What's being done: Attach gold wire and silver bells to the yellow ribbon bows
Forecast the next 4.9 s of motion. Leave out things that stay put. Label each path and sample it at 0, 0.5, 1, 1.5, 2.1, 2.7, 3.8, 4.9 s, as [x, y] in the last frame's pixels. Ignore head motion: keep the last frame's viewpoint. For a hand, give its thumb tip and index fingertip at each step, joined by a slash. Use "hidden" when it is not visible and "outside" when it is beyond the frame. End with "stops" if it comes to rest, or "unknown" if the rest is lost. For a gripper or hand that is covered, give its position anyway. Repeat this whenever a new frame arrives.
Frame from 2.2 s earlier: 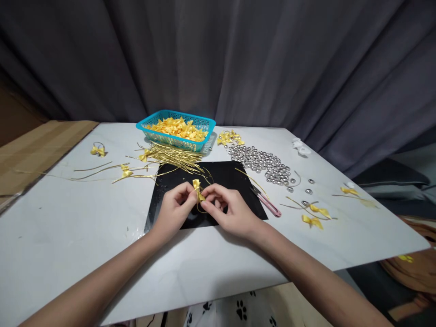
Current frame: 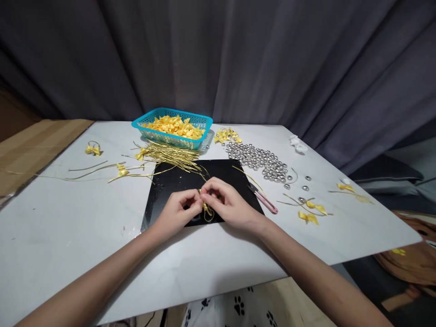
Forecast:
right hand: [203, 196]/[203, 200] [200, 194]/[202, 196] [221, 176]/[222, 181] [236, 167]/[239, 173] [229, 169]/[235, 178] [230, 172]/[242, 176] [221, 178]/[234, 184] [215, 178]/[221, 184]

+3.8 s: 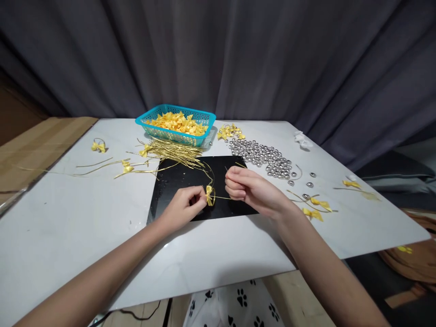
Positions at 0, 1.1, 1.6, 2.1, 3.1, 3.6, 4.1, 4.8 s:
yellow ribbon bow with gold wire and bell: [209, 194] [207, 201] [204, 205] [207, 199] [215, 196] [227, 168] [230, 170] [223, 167]
left hand: [205, 198]/[200, 206] [204, 202]/[199, 213] [204, 206]/[196, 214] [207, 201]/[198, 212] [214, 196]/[217, 200] unknown
right hand: [225, 174]/[238, 179] [219, 174]/[225, 179] [227, 167]/[235, 172] [227, 173]/[233, 176] [232, 179]/[240, 183] [255, 161]/[259, 168] [256, 161]/[259, 169] [252, 169]/[251, 170]

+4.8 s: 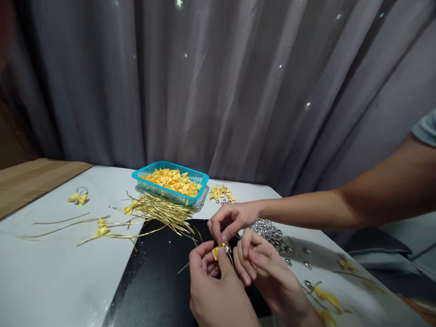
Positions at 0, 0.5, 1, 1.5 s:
left hand: [218, 248]/[214, 248] [208, 247]/[205, 250] [212, 248]/[210, 247] [215, 250]/[217, 247]
right hand: [250, 259]/[248, 260] [245, 260]/[245, 263] [243, 248]/[246, 259] [242, 246]/[244, 257]

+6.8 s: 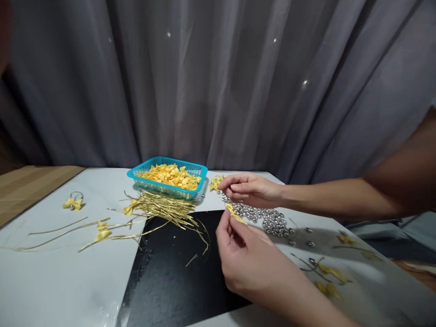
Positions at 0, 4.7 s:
right hand: [233, 189]/[220, 189] [238, 213]/[238, 209]

